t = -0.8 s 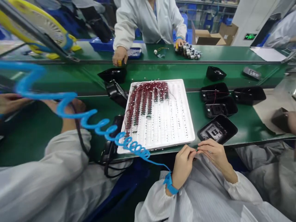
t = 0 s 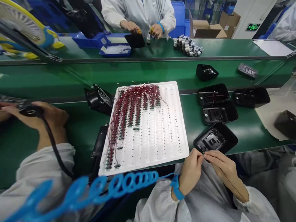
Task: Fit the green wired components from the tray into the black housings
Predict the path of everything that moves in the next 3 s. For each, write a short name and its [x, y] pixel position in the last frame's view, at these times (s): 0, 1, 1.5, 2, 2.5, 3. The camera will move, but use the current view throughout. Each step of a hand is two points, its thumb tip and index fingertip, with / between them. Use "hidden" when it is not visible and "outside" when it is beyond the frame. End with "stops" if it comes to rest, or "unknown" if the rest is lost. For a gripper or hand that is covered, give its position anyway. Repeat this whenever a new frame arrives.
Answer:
left hand: [202, 154]/[201, 162] [204, 160]/[206, 154] [204, 160]/[207, 153] [209, 163]/[207, 149] [208, 166]/[205, 149] [208, 164]/[204, 149]
right hand: [212, 160]/[203, 156] [206, 151]/[202, 152] [204, 147]/[205, 150] [229, 143]/[226, 143] [236, 140]/[233, 138] [237, 139]/[229, 136]

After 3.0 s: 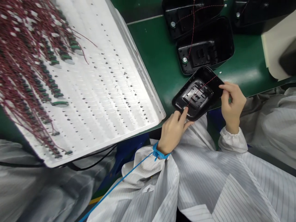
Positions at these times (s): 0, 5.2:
black plastic housing: [198, 93] [263, 49]
green component with red wire: [60, 104] [58, 97]
right hand: [226, 91]/[216, 88] [59, 104]/[45, 94]

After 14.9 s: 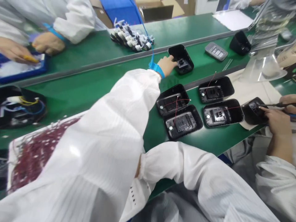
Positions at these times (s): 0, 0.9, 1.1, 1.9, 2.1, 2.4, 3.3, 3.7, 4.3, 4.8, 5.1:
black plastic housing: [181, 59] [72, 73] [23, 179] [47, 213] [47, 213] [78, 185] [81, 173] [81, 177] [81, 174] stops
green component with red wire: hidden hidden hidden outside outside [102, 204] [101, 207] [101, 209] [108, 201] stops
left hand: [170, 69]/[176, 67] [23, 113]/[58, 103] outside outside outside [101, 221]/[90, 214] [111, 211]/[109, 203] [109, 214]/[107, 204] [102, 221]/[92, 213] [100, 221]/[96, 208] [103, 220]/[92, 212]
right hand: [264, 116]/[263, 119] [93, 154]/[89, 160] [105, 135]/[102, 138] outside outside [99, 199]/[100, 204] [102, 190]/[94, 190] [108, 207]/[104, 203] [113, 202]/[111, 197] [106, 203]/[122, 197] [113, 201]/[114, 196]

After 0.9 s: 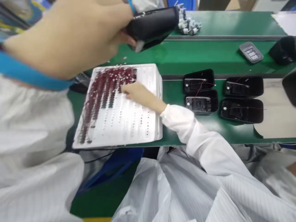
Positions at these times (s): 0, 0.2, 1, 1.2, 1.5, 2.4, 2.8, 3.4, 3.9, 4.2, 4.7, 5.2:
black plastic housing: [152, 27] [109, 80] [107, 109] [107, 109] [121, 107] [125, 101] [124, 103] [124, 102] [124, 101] [124, 102] [126, 105] [122, 105]
green component with red wire: hidden hidden [100, 120] [102, 124] [131, 124] [129, 127] [128, 128] [132, 127] [133, 127] [133, 127] [133, 121] [125, 122]
left hand: [132, 36]/[140, 43] [79, 122]/[99, 124] [98, 124]/[111, 124] [99, 128]/[114, 128] [127, 134]/[122, 128] [132, 135]/[132, 129] [131, 135]/[131, 129] [126, 136]/[123, 127] [126, 135]/[125, 126] [127, 135]/[123, 128] [129, 136]/[123, 131] [115, 134]/[113, 119]
right hand: [133, 95]/[129, 98] [143, 87]/[141, 87] [95, 120]/[95, 124] [104, 121]/[101, 125] [131, 120]/[130, 124] [132, 118]/[127, 116] [134, 127]/[131, 126] [136, 128]/[133, 127] [132, 126]/[140, 131] [136, 128]/[135, 128] [138, 125]/[134, 126] [128, 122]/[127, 122]

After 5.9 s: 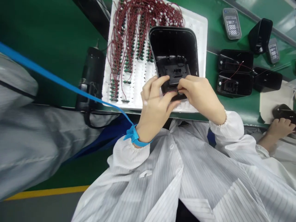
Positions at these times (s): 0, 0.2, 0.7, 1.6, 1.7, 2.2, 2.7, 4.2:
black plastic housing: [175, 62] [173, 61] [174, 58] [173, 62] [174, 62] [172, 61] [170, 58] [240, 111]
green component with red wire: [179, 91] [179, 92] [180, 92] [180, 91] [180, 91] [180, 92] [177, 90] [226, 110]
left hand: [177, 100]/[176, 93] [178, 100]/[177, 92] [178, 100]/[179, 94] [179, 102]/[180, 93] [179, 102]/[180, 93] [179, 101]/[175, 90] [174, 99]/[170, 83] [174, 86]/[175, 78]
right hand: [181, 87]/[177, 92] [183, 84]/[181, 90] [181, 85]/[183, 88] [188, 91]/[179, 93] [188, 92]/[178, 92] [194, 85]/[185, 82] [188, 51]/[185, 44] [246, 118]/[240, 117]

